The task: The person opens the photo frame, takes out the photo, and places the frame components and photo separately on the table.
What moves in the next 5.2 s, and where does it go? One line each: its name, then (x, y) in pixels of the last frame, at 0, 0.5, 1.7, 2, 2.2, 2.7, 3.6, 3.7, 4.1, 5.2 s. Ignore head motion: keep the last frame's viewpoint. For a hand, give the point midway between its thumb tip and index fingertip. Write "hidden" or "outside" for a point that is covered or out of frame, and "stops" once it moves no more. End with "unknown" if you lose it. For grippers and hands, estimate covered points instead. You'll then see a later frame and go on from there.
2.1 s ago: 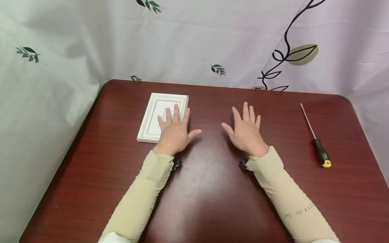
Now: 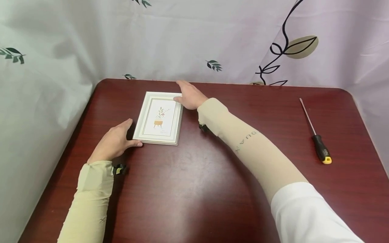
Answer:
white photo frame: (159, 117) (159, 117) (159, 118) (159, 118) (159, 117) (161, 113) (174, 108) (176, 108) (185, 107) (205, 109)
left hand: (132, 132) (135, 136) (133, 138) (133, 138) (134, 137) (136, 133) (149, 130) (151, 129) (159, 127) (182, 127)
right hand: (172, 87) (171, 92) (172, 95) (172, 96) (173, 95) (176, 90) (188, 83) (190, 82) (196, 81) (211, 82)

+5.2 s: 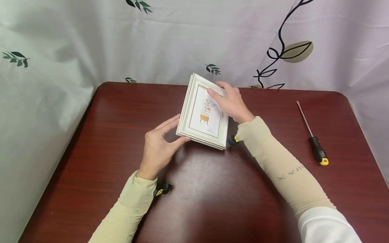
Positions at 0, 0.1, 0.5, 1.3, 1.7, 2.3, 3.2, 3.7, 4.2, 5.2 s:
white photo frame: (205, 111) (205, 111) (208, 111) (212, 110) (216, 111) (223, 111) (223, 114) stops
left hand: (182, 129) (183, 128) (190, 126) (200, 126) (208, 133) (214, 136) (211, 137) (211, 136) (211, 136) (208, 134)
right hand: (210, 85) (211, 85) (215, 85) (218, 85) (223, 84) (232, 80) (237, 82) (238, 80) (239, 82) (247, 79)

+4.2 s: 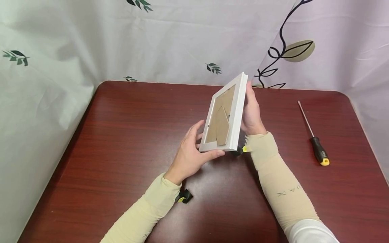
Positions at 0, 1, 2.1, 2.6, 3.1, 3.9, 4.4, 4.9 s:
white photo frame: (223, 114) (224, 114) (219, 115) (218, 117) (218, 118) (218, 122) stops
left hand: (211, 136) (208, 134) (200, 133) (200, 132) (202, 132) (204, 134) stops
right hand: (240, 81) (248, 78) (242, 81) (239, 87) (238, 90) (237, 99) stops

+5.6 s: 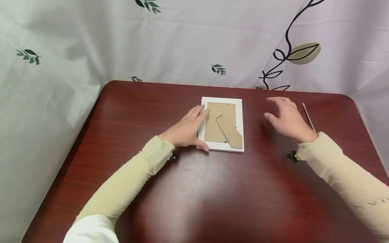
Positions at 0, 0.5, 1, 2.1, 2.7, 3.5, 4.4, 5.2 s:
screwdriver with black and yellow handle: (314, 130) (314, 130) (316, 139) (312, 133) (287, 134) (259, 135) (247, 137) (241, 135)
left hand: (207, 129) (203, 123) (204, 120) stops
right hand: (267, 106) (306, 127) (320, 141) (320, 139) (293, 139) (267, 140) (253, 142) (247, 140)

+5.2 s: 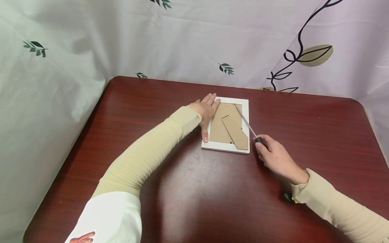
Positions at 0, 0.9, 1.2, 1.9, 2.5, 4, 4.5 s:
screwdriver with black and yellow handle: (256, 137) (255, 139) (254, 139) (253, 139) (254, 138) (243, 152) (242, 152)
right hand: (254, 142) (253, 144) (252, 144) (252, 144) (251, 143) (241, 160) (242, 157)

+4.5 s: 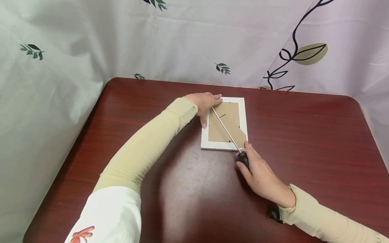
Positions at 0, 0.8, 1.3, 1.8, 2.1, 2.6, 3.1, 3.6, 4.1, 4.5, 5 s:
screwdriver with black and yellow handle: (239, 151) (244, 142) (248, 133) (249, 127) (249, 124) (248, 119) (247, 114) (245, 110) (243, 107) (244, 106) (248, 108)
left hand: (212, 113) (208, 115) (205, 120) (206, 126) (206, 129) (209, 130) (212, 128) (215, 128) (218, 130) (219, 130) (213, 129)
right hand: (239, 156) (244, 145) (249, 134) (250, 128) (250, 124) (249, 119) (248, 114) (245, 109) stops

